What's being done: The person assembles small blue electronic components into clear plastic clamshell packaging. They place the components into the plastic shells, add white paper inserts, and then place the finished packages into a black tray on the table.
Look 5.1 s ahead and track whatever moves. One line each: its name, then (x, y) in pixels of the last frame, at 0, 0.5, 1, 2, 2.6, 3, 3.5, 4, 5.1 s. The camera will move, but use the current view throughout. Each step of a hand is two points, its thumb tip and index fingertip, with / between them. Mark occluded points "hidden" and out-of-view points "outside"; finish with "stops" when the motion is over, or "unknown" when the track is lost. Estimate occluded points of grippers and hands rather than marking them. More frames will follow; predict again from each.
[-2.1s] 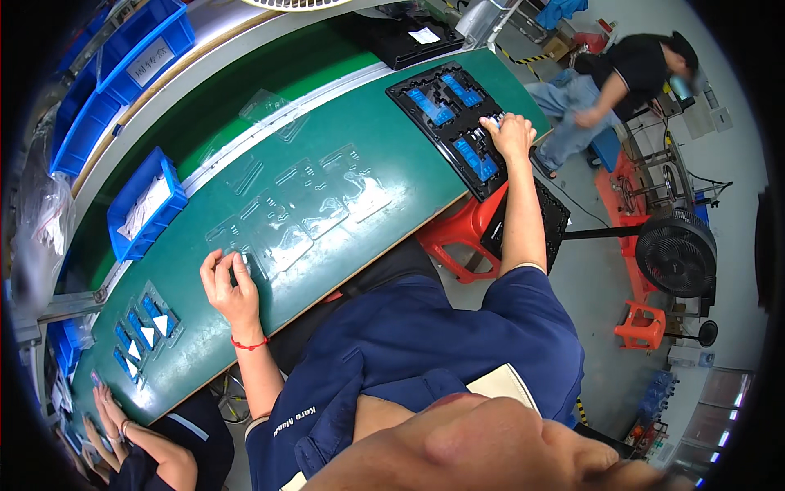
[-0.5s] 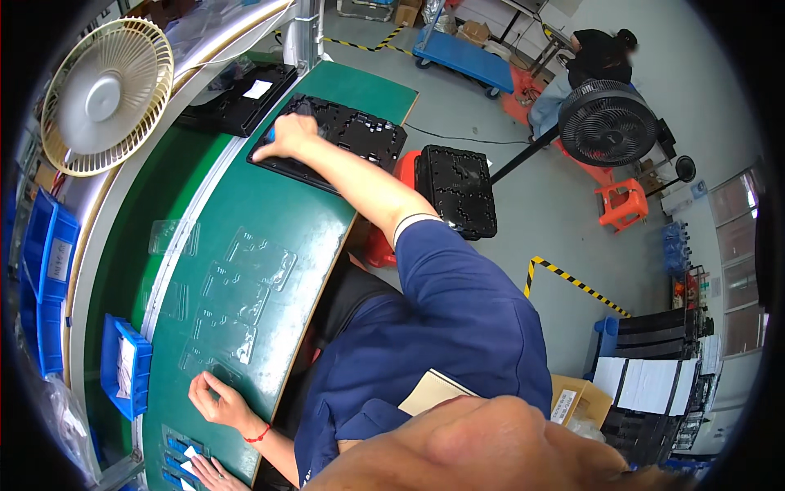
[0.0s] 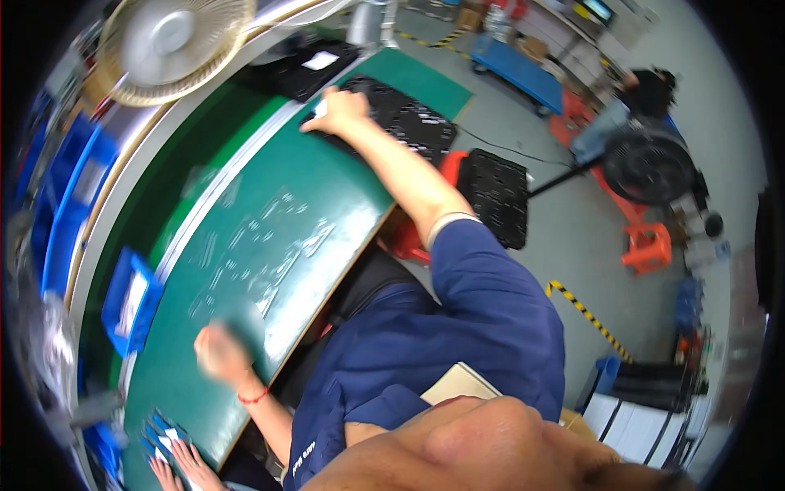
blue L-shaped battery: hidden (224, 323) (200, 346) (196, 356) stops
blue L-shaped battery: hidden hidden (217, 354) (213, 315) stops
blue L-shaped battery: hidden hidden hidden (252, 351) (242, 315) (261, 258) (257, 263) (255, 256) (238, 262)
blue L-shaped battery: (323, 108) (256, 227) (207, 394) (211, 378) (217, 350) (218, 346) (240, 314) (242, 312) (289, 212)
clear plastic shell: (265, 245) (265, 245) (265, 245) (265, 245) (265, 245) (265, 245) (265, 245) (258, 254) (248, 259)
left hand: (215, 327)/(214, 327) (281, 305)/(267, 281) (237, 367)/(221, 346) (240, 349)/(232, 331) (257, 321)/(236, 307) (252, 322)/(235, 305) (274, 300)/(256, 283) (277, 298)/(261, 280) (296, 265)/(272, 248)
right hand: (305, 133)/(332, 101) (231, 313)/(226, 294) (205, 319)/(197, 310) (219, 293)/(200, 278) (239, 305)/(215, 288) (261, 246)/(251, 224) (269, 252)/(270, 231) (274, 248)/(278, 235) (298, 194)/(300, 187)

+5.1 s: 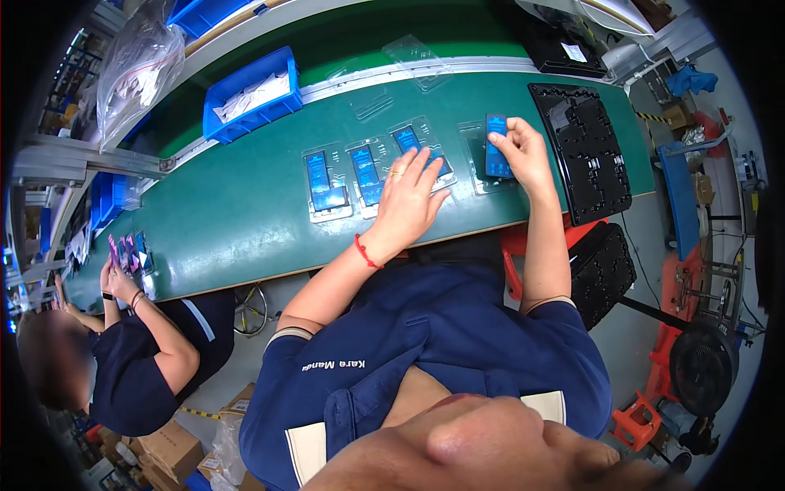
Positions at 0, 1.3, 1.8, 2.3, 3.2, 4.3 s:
blue L-shaped battery: (411, 145) (388, 169) stops
blue L-shaped battery: (497, 147) (424, 162) (404, 156) stops
clear plastic shell: (421, 150) (394, 172) stops
clear plastic shell: (486, 157) (441, 158) stops
white triangular insert: hidden hidden hidden (300, 192) (344, 193) (344, 193)
white triangular insert: hidden hidden (322, 168) (341, 196) (392, 179) (392, 179)
left hand: (445, 189)/(439, 158) (265, 74)/(257, 80) (332, 164)/(324, 164) (319, 190)/(313, 192) (283, 82)/(276, 71) (361, 150)/(360, 141)
right hand: (490, 137)/(495, 132) (438, 151)/(443, 127) (330, 152)/(330, 143) (340, 179)/(340, 165) (405, 154)/(408, 152) (372, 150)/(372, 135)

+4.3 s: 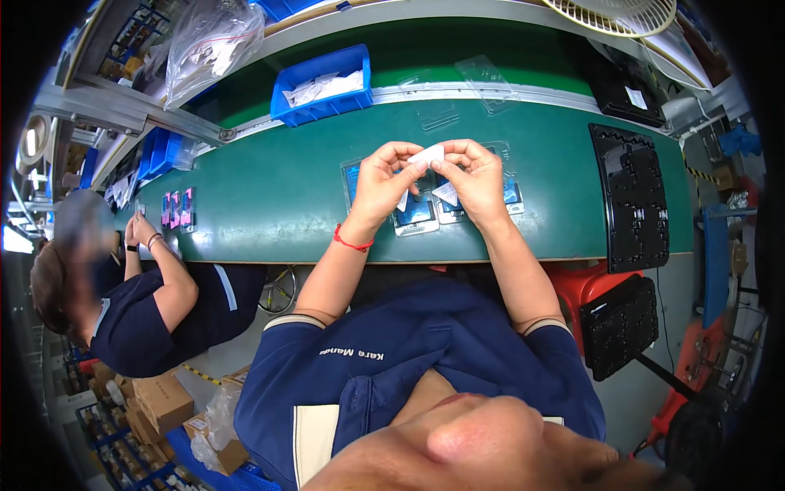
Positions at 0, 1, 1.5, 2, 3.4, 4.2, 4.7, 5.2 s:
blue L-shaped battery: (353, 182) (353, 182) (353, 182) (234, 192) (202, 207) stops
blue L-shaped battery: (449, 196) (449, 196) (449, 196) (281, 186) (241, 189) stops
blue L-shaped battery: (508, 190) (508, 190) (487, 168) (317, 167) (269, 189) stops
clear plastic shell: (356, 184) (356, 184) (356, 184) (235, 197) (204, 210) stops
clear plastic shell: (416, 212) (416, 212) (416, 212) (261, 189) (223, 207) stops
clear plastic shell: (451, 203) (451, 203) (451, 203) (288, 189) (243, 192) stops
clear plastic shell: (505, 179) (505, 179) (493, 175) (323, 169) (272, 191) stops
white triangular insert: (446, 193) (446, 193) (446, 193) (293, 198) (246, 197) stops
white triangular insert: (428, 156) (488, 159) (497, 176) hidden (270, 187) stops
black plastic tray: (630, 198) (630, 198) (630, 198) (630, 198) (624, 325) stops
clear plastic shell: (437, 113) (437, 113) (437, 113) (437, 113) hidden (451, 128) (448, 138) (442, 131)
clear plastic shell: (486, 83) (486, 83) (486, 83) (486, 83) (486, 83) (486, 83) (484, 82) (503, 149)
left hand: (423, 159)/(423, 151) (399, 123)/(402, 119) (345, 121)/(332, 103) (271, 192)/(259, 176) (434, 143)/(439, 122) (468, 174)/(471, 156) (464, 188)/(465, 173) (501, 157)/(503, 159)
right hand: (434, 161)/(436, 147) (491, 165)/(494, 159) (479, 223)/(474, 174) (308, 223)/(296, 185) (614, 304)/(619, 310) (601, 167)/(616, 156) (485, 101)/(502, 80) (500, 174)/(512, 145)

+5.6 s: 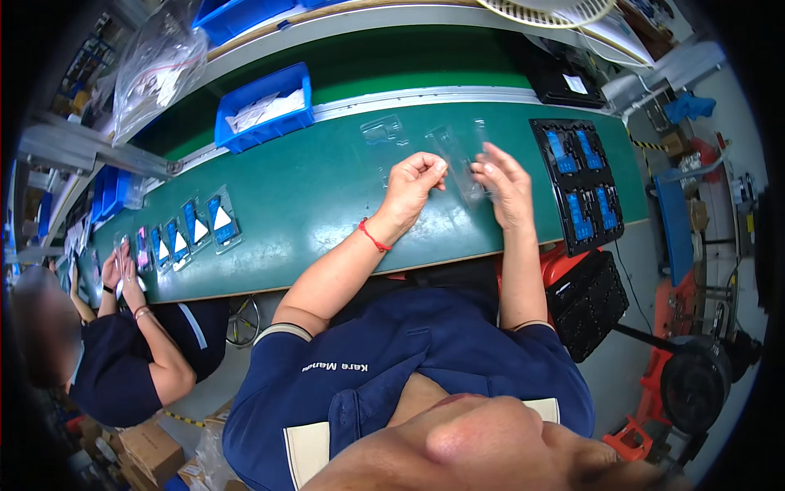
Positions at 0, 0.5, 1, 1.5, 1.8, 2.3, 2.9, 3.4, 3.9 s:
clear plastic shell: (385, 140) (386, 143) (372, 155) (394, 177) (394, 177) (394, 177) (400, 171) (395, 172) (388, 173)
clear plastic shell: (456, 166) (476, 174) (476, 174) (470, 173) (469, 177) (458, 181) stops
clear plastic shell: (482, 147) (527, 157) (527, 157) (527, 157) (527, 157) (527, 147) (523, 162) (522, 156) (495, 167)
left hand: (445, 164)/(446, 167) (363, 161)/(365, 153) (370, 168)/(373, 168) (367, 178)/(357, 166) (363, 177)/(352, 159) (371, 175)/(369, 166) (400, 179)/(393, 174) (391, 186)/(386, 177) (386, 188)/(381, 179)
right hand: (484, 165)/(486, 146) (384, 170)/(397, 132) (379, 187)/(380, 149) (473, 186)/(482, 159) (470, 181)/(493, 159) (531, 168)/(533, 173) (514, 174)/(525, 165) (517, 173)/(535, 160) (570, 178)/(589, 173)

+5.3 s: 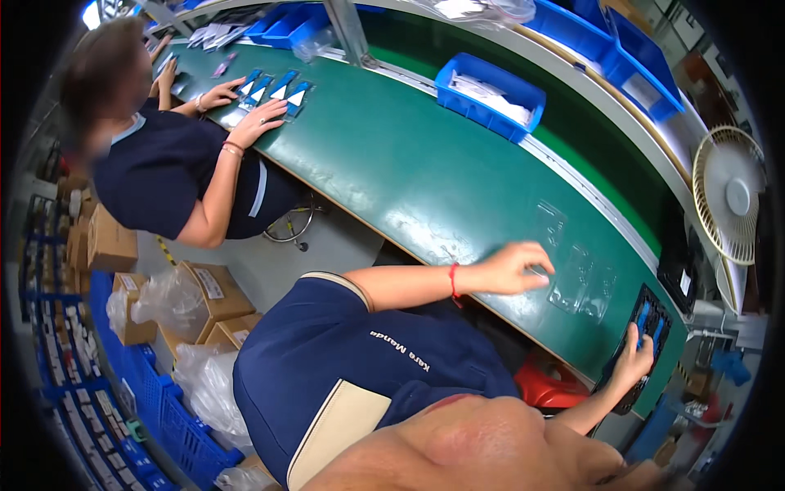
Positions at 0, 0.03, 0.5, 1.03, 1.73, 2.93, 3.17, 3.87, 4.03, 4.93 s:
clear plastic shell: (599, 292) (599, 292) (599, 292) (599, 292) (599, 292) (599, 292) (597, 291) (602, 287) (599, 280) (553, 242)
blue L-shaped battery: hidden hidden (538, 273) (530, 237) stops
blue L-shaped battery: hidden hidden (534, 290) (499, 249) (569, 267) (560, 259) stops
blue L-shaped battery: (643, 318) (643, 318) (643, 318) (643, 318) (643, 318) (608, 293) (599, 287) (602, 284) (600, 277) (552, 237)
left hand: (540, 282)/(548, 267) (542, 298)/(554, 277) (535, 289)/(550, 271) (498, 258)/(506, 238) (541, 304)/(567, 279) (538, 302)/(562, 287) (538, 302)/(561, 286) (558, 302)/(579, 281) (557, 302)/(578, 281) (493, 96)/(488, 84)
right hand: (628, 324)/(632, 334) (627, 316)/(627, 321) (547, 265)/(550, 252) (536, 222)/(558, 212) (565, 265)/(578, 245) (610, 285)/(622, 292) (603, 280)/(614, 285) (600, 292)/(603, 297) (595, 289)/(601, 292) (538, 257)/(550, 235)

